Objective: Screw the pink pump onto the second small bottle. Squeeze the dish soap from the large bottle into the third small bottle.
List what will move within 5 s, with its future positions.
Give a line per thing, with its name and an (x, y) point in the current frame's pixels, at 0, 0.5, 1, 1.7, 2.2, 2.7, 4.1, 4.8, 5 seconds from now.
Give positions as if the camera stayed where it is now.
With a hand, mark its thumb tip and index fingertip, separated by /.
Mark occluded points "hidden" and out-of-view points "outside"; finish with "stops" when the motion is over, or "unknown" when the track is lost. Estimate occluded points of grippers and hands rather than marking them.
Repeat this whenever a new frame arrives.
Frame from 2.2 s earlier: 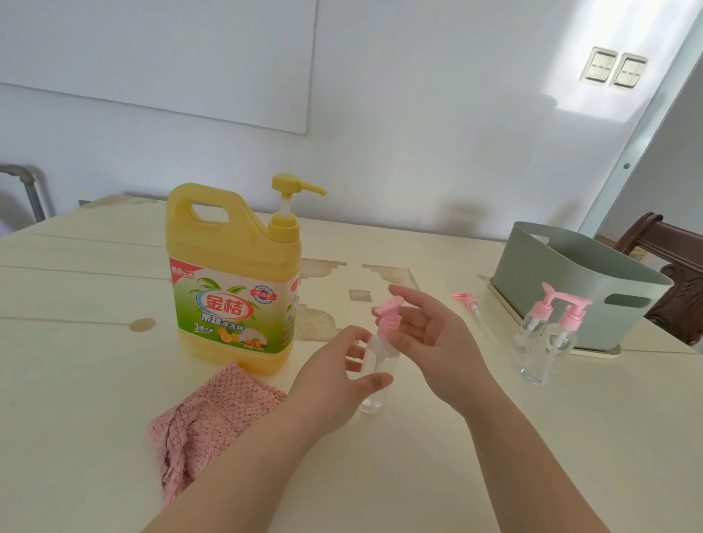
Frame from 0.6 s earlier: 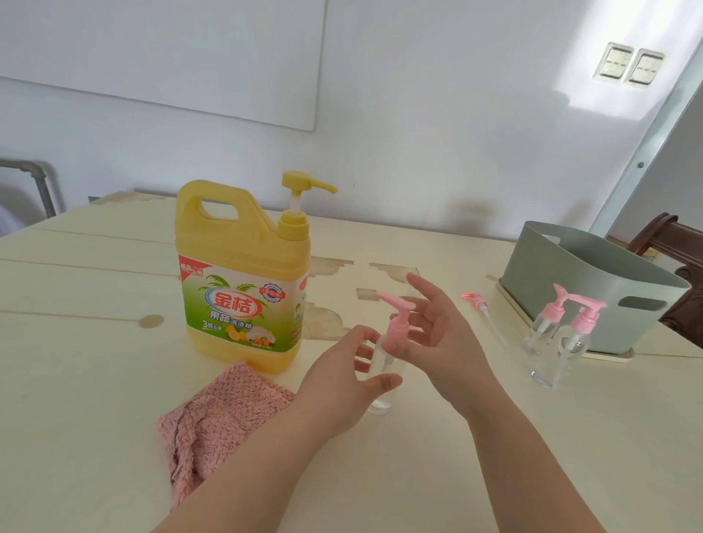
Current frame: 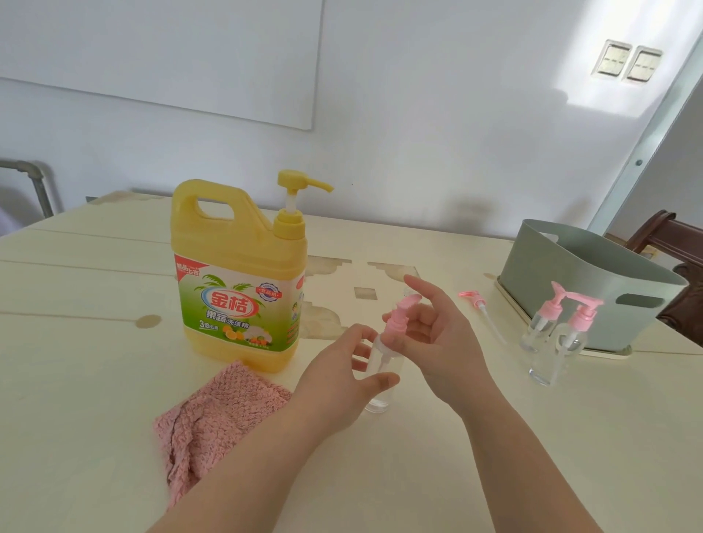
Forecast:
small clear plastic bottle: (382, 374) (384, 373) (383, 373) (383, 374) (374, 371) (379, 374) (584, 391) (576, 391) (576, 391)
pink pump cap: (399, 315) (401, 317) (400, 318) (398, 319) (386, 316) (391, 317) (604, 338) (606, 346) (606, 346)
left hand: (400, 371)/(386, 339) (399, 371)/(387, 340) (399, 371)/(389, 329) (400, 376)/(401, 343) (386, 383)/(391, 341) (388, 391)/(393, 350) (494, 407)/(498, 370) (367, 331)/(382, 324) (357, 333)/(368, 321)
right hand: (382, 337)/(398, 282) (387, 332)/(413, 269) (387, 326)/(395, 281) (383, 327)/(378, 333) (364, 332)/(384, 336) (375, 325)/(371, 311) (598, 339)/(599, 336) (401, 332)/(423, 298) (391, 324)/(420, 295)

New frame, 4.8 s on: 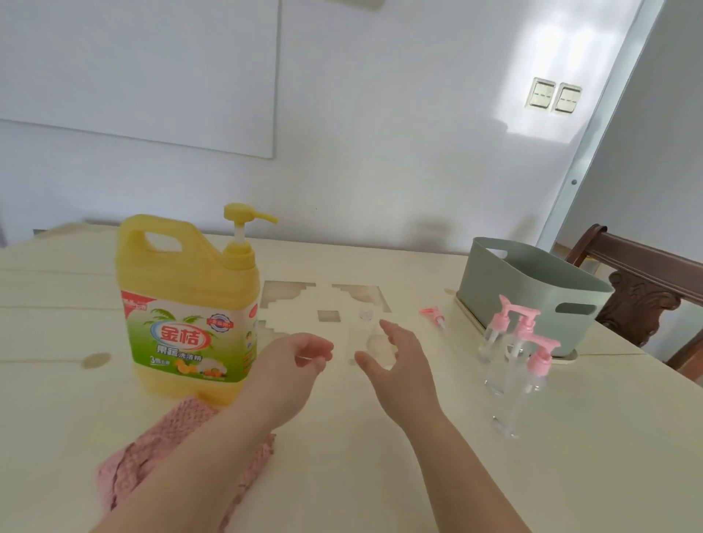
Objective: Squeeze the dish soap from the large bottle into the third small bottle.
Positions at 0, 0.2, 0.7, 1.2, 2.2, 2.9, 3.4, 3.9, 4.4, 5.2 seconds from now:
small clear plastic bottle: (364, 337) (364, 337) (350, 327) (305, 261) (305, 251) (294, 234) (289, 246) (299, 240) (292, 251) (294, 244)
large yellow dish soap bottle: (191, 315) (191, 315) (191, 315) (191, 315) (213, 315) (212, 325) (213, 328) (202, 324) (209, 326) (198, 321)
left hand: (322, 355)/(336, 347) (312, 358)/(322, 344) (299, 310)/(315, 308) (235, 177)/(253, 172) (274, 205)/(293, 217) (273, 207)/(279, 227) (271, 230)/(271, 256) (261, 196)/(271, 211) (249, 226)/(252, 242) (256, 194)/(260, 206)
right hand: (357, 353)/(378, 318) (348, 345)/(376, 315) (342, 320)/(362, 297) (294, 274)/(309, 228) (297, 263)/(306, 235) (287, 249)/(295, 218) (288, 256)/(292, 230) (289, 259)/(293, 210) (289, 275)/(298, 246) (292, 269)/(301, 234)

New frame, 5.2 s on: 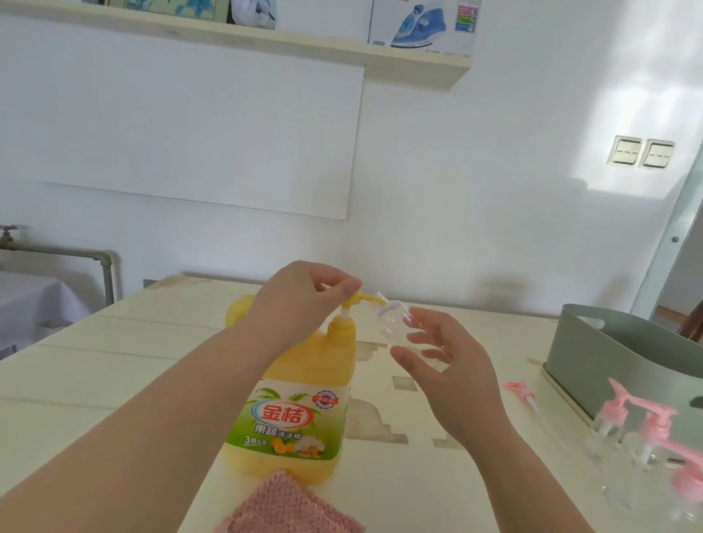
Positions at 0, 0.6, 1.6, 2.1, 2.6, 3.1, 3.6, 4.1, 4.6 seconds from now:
small clear plastic bottle: (401, 327) (397, 339) (404, 340) (408, 331) (409, 339) (412, 326) (412, 335) (414, 326) (411, 337)
left hand: (362, 275)/(362, 283) (356, 287)/(356, 292) (348, 293)/(357, 290) (359, 273)/(356, 297) (354, 289)/(357, 305) (358, 276)/(367, 286) (359, 289)/(364, 298) (356, 284)/(365, 282) (352, 292)/(358, 291)
right hand: (393, 348)/(404, 315) (390, 348)/(404, 314) (447, 331)/(416, 338) (437, 332)/(425, 320) (440, 330)/(427, 327) (439, 319)/(429, 320) (437, 335)/(425, 334) (441, 330)/(432, 316) (432, 350)/(432, 322)

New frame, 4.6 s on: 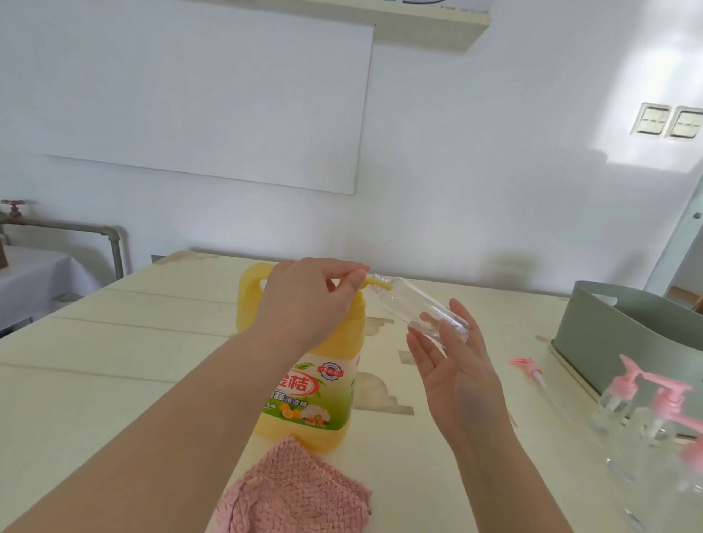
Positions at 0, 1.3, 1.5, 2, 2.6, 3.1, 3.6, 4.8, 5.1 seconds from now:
left hand: (360, 262)/(366, 262) (368, 238)/(374, 248) (371, 243)/(372, 253) (367, 257)/(369, 262) (376, 258)/(375, 262) (371, 255)/(377, 260) (370, 263)/(379, 254) (364, 262)/(380, 266) (367, 258)/(379, 263)
right hand: (442, 322)/(442, 295) (469, 310)/(455, 295) (462, 312)/(457, 294) (450, 324)/(452, 303) (466, 318)/(459, 296) (470, 314)/(458, 297) (464, 312)/(454, 294) (440, 319)/(440, 302) (444, 317)/(445, 301)

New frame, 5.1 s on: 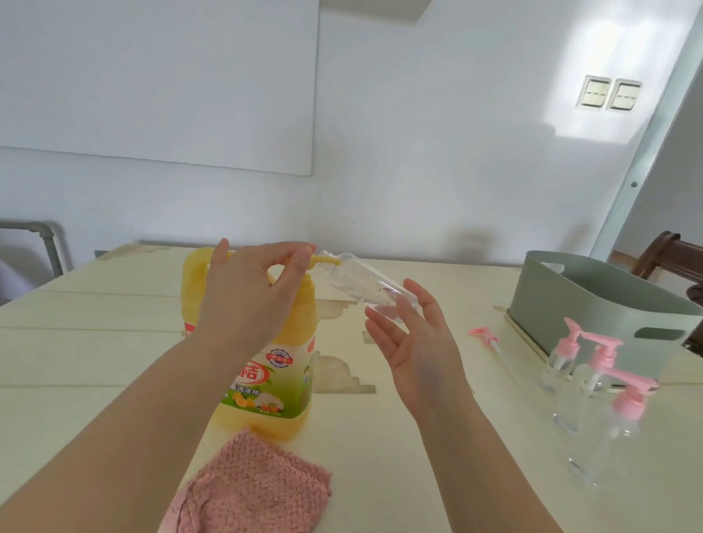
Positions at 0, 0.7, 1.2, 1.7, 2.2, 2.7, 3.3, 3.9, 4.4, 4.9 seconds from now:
left hand: (309, 238)/(323, 243) (305, 243)/(320, 241) (303, 231)/(317, 228) (302, 238)/(321, 239) (303, 232)/(320, 233) (304, 241)/(326, 244) (303, 227)/(320, 225) (306, 252)/(323, 247) (309, 235)/(321, 230) (306, 254)/(319, 245)
right hand: (395, 294)/(396, 278) (393, 294)/(394, 278) (396, 291)/(398, 274) (394, 295)/(397, 277) (416, 282)/(402, 273) (401, 296)/(397, 279) (405, 290)/(399, 278) (396, 295)/(393, 280) (401, 284)/(398, 268) (397, 296)/(394, 280)

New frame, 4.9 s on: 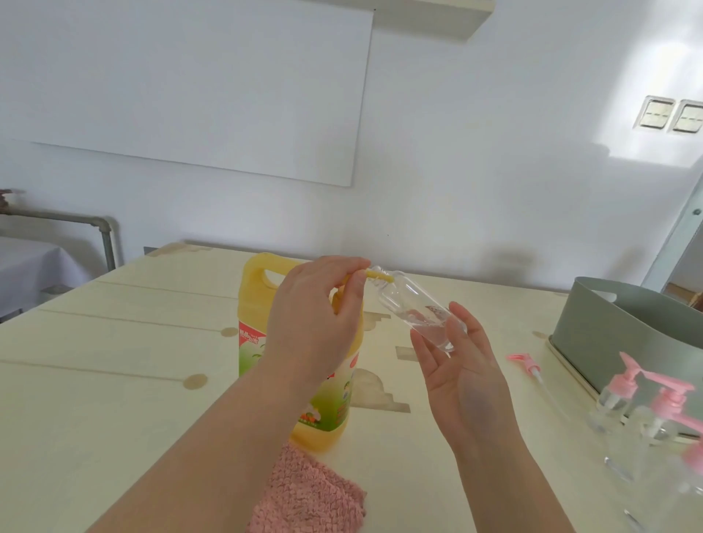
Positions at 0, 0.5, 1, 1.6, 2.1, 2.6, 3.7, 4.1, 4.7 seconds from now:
small clear plastic bottle: (420, 310) (427, 298) (419, 310) (423, 301) (419, 314) (421, 306) (423, 305) (420, 309) (421, 313)
left hand: (360, 268)/(371, 259) (363, 249)/(374, 240) (357, 264)/(371, 257) (361, 244)/(373, 241) (357, 271)/(369, 265) (358, 254)/(371, 247) (360, 255)/(372, 251) (363, 255)/(372, 262) (365, 258)/(370, 265)
right hand: (448, 317)/(444, 299) (454, 303)/(454, 287) (444, 316)/(443, 302) (452, 306)/(452, 292) (443, 321)/(444, 308) (447, 312)/(444, 301) (451, 308)/(449, 297) (444, 314)/(443, 302) (449, 317)/(447, 305)

